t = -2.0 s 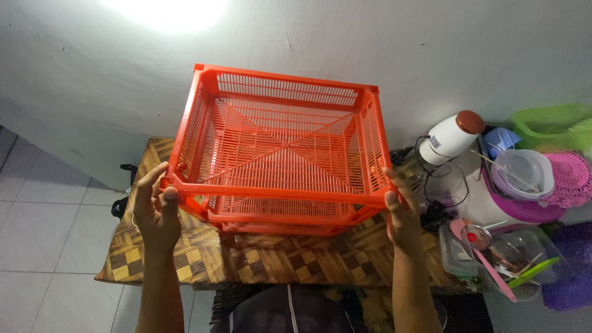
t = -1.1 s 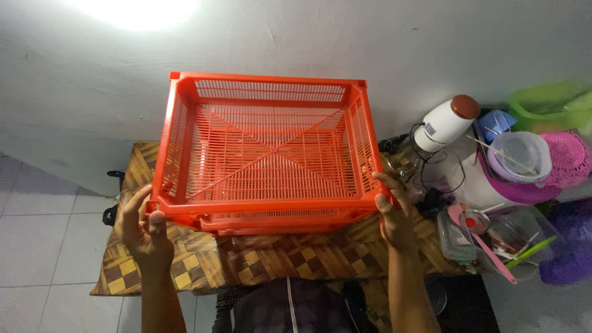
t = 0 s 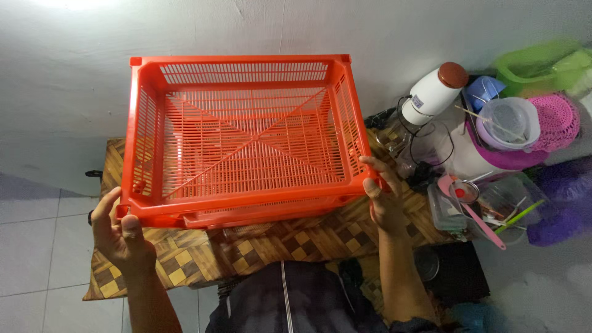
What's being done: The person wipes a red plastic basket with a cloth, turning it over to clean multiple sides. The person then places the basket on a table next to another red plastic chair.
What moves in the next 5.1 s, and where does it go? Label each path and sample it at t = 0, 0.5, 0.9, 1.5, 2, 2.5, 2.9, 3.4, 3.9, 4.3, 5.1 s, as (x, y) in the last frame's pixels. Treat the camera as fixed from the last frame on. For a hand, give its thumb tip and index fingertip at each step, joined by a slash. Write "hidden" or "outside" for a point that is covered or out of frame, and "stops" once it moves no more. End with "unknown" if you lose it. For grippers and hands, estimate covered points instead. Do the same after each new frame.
left hand: (131, 223)/(119, 196) (126, 220)/(116, 194) (127, 217)/(118, 196) (125, 217)/(121, 192) (119, 213)/(117, 187) (285, 214)/(280, 193) (359, 203)/(372, 174) (360, 191)/(370, 168) (361, 183)/(370, 159) (352, 184)/(365, 159) (356, 190)/(363, 164)
right hand: (371, 181)/(365, 162) (366, 177)/(362, 157) (370, 172)/(364, 151) (373, 172)/(367, 155) (374, 172)/(367, 152) (390, 176)/(361, 158) (375, 177)/(351, 168) (373, 179)/(346, 178) (368, 170)/(339, 160) (367, 165)/(335, 159) (367, 168)/(344, 158)

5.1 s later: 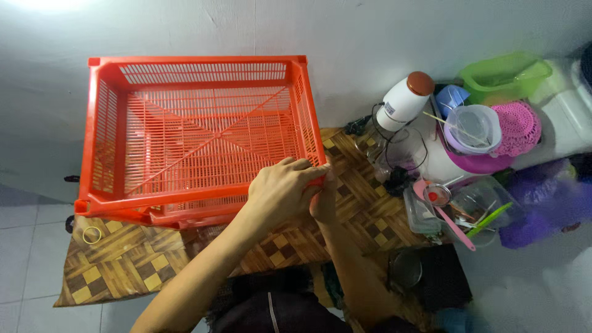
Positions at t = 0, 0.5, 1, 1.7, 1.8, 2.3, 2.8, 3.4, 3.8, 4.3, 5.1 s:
red plastic basket: (209, 135) (210, 137) (214, 128) (194, 131) (197, 130) (197, 130) (200, 125) (204, 127) (201, 125) stops
left hand: (317, 191)/(324, 166) (320, 193)/(326, 169) (200, 191)/(203, 186) (78, 211)/(76, 189) (88, 210)/(90, 185) (102, 208)/(121, 190) (112, 203)/(122, 186) (114, 204)/(125, 191) (120, 204)/(123, 193) (128, 204)/(126, 192) (120, 203)/(116, 190)
right hand: (334, 171)/(312, 162) (332, 170)/(314, 166) (338, 168)/(321, 161) (223, 162)/(222, 158) (178, 175)/(177, 170) (99, 215)/(74, 181) (109, 207)/(73, 189) (112, 203)/(70, 187) (111, 205)/(68, 187) (107, 207)/(69, 189) (105, 205)/(73, 191)

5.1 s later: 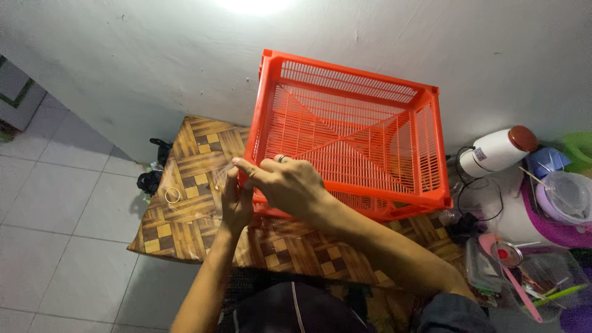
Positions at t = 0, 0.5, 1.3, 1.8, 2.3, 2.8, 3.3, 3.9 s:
red plastic basket: (343, 135) (348, 136) (347, 136) (349, 137) (347, 142) (342, 149) (342, 145) (342, 143)
left hand: (247, 180)/(248, 167) (256, 181)/(256, 168) (235, 167)/(256, 165) (240, 168)/(250, 177) (230, 169)/(246, 177) (231, 176)/(245, 183) (226, 176)/(244, 176) (217, 171)/(233, 171)
right hand: (252, 179)/(236, 160) (260, 180)/(241, 158) (248, 182)/(244, 148) (248, 181)/(245, 151) (246, 183)/(239, 151) (361, 200)/(363, 185) (446, 203)/(422, 200) (441, 206)/(420, 196)

